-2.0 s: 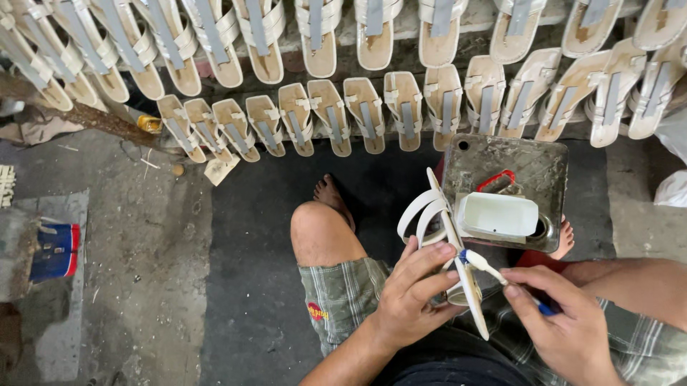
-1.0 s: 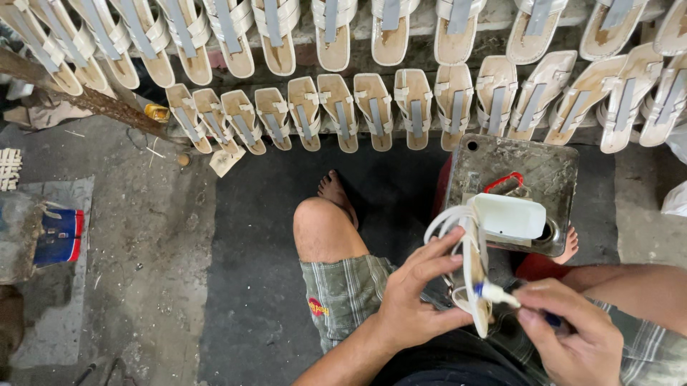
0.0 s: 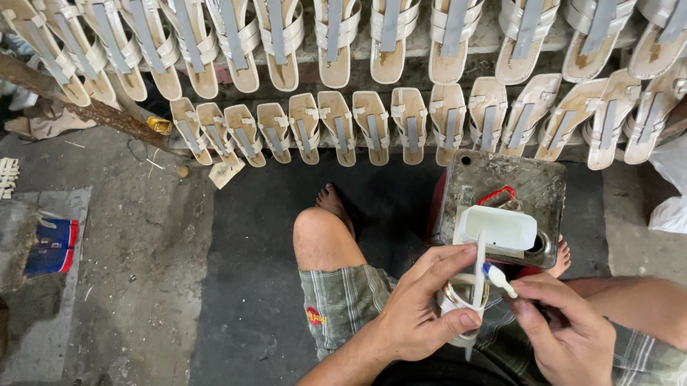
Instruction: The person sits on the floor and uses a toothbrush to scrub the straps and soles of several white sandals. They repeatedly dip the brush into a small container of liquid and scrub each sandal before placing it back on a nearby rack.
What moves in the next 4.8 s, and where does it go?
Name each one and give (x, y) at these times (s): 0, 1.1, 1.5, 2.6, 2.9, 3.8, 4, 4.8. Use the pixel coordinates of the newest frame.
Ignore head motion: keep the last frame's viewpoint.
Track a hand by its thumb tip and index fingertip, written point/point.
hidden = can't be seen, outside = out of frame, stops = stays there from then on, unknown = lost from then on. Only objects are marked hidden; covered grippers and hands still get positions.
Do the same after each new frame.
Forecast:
white strappy sandal: (473, 292) (467, 309) (466, 302) (470, 306) (437, 262) (410, 252) (411, 255) (462, 277)
blue and white toothbrush: (515, 296) (520, 289) (515, 293) (517, 251) (555, 311) (522, 231) (516, 228) (512, 264)
left hand: (475, 322)/(468, 254) (450, 272)/(466, 226) (441, 261)/(455, 219) (425, 260)/(457, 226) (371, 222)/(395, 190) (387, 249)/(421, 246) (387, 250)/(424, 251) (441, 275)/(468, 258)
right hand: (520, 304)/(520, 285) (533, 291)/(537, 277) (525, 296)/(529, 281) (526, 280)/(528, 263) (500, 327)/(494, 300) (531, 238)/(520, 227) (526, 238)/(515, 226) (522, 276)/(523, 261)

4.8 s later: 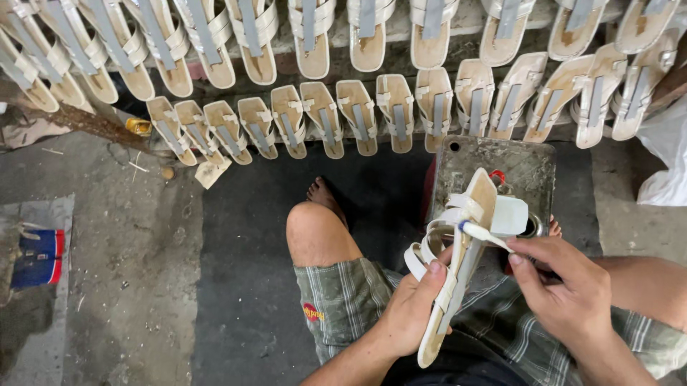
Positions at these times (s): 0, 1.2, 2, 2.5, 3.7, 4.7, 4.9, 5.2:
white strappy sandal: (455, 263) (435, 238) (433, 231) (423, 225) (416, 245) (448, 251) stops
blue and white toothbrush: (505, 246) (493, 300) (492, 299) (483, 320) (495, 201) (494, 302) (491, 311) (496, 312)
left hand: (434, 262)/(461, 242) (414, 255)/(439, 218) (417, 252)/(431, 220) (399, 239)/(424, 205) (436, 264)/(393, 223) (445, 275)/(439, 269) (443, 272)/(438, 260) (445, 279)/(438, 249)
right hand: (515, 257)/(515, 242) (502, 300)/(504, 288) (503, 306)/(502, 291) (494, 326)/(492, 313) (510, 218)/(500, 207) (501, 311)/(496, 294) (499, 316)/(494, 302) (501, 316)/(499, 302)

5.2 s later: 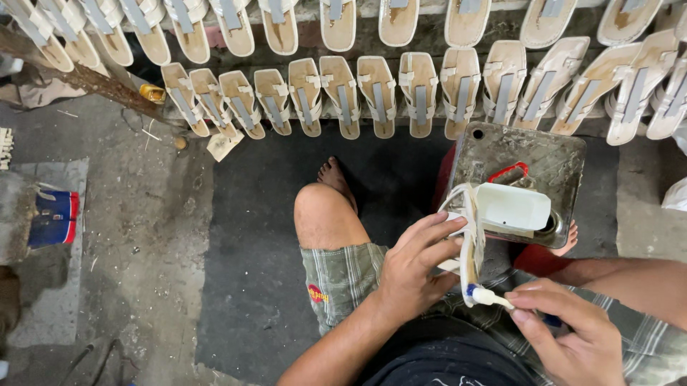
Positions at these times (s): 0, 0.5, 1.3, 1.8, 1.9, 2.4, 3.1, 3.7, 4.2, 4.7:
white strappy sandal: (468, 242) (492, 279) (487, 283) (490, 282) (487, 281) (482, 278) (475, 271) (465, 263) (497, 289) (492, 245)
blue and white toothbrush: (512, 307) (528, 246) (546, 261) (547, 259) (541, 266) (539, 292) (545, 306) (547, 323) (518, 227) (577, 160)
left hand: (461, 271)/(459, 239) (492, 311)/(480, 230) (483, 303)/(470, 208) (484, 297)/(471, 203) (483, 293)/(468, 202) (466, 275)/(450, 195) (462, 262)/(442, 186) (450, 250)/(432, 182) (459, 266)/(459, 208) (486, 294)/(406, 214)
right hand: (517, 311)/(516, 297) (543, 259)/(539, 242) (554, 269)/(555, 252) (555, 269)/(557, 252) (550, 277)/(551, 259) (551, 294)/(550, 276) (553, 314)/(552, 297) (557, 327)/(556, 308) (534, 237)/(526, 225) (546, 219)/(545, 189)

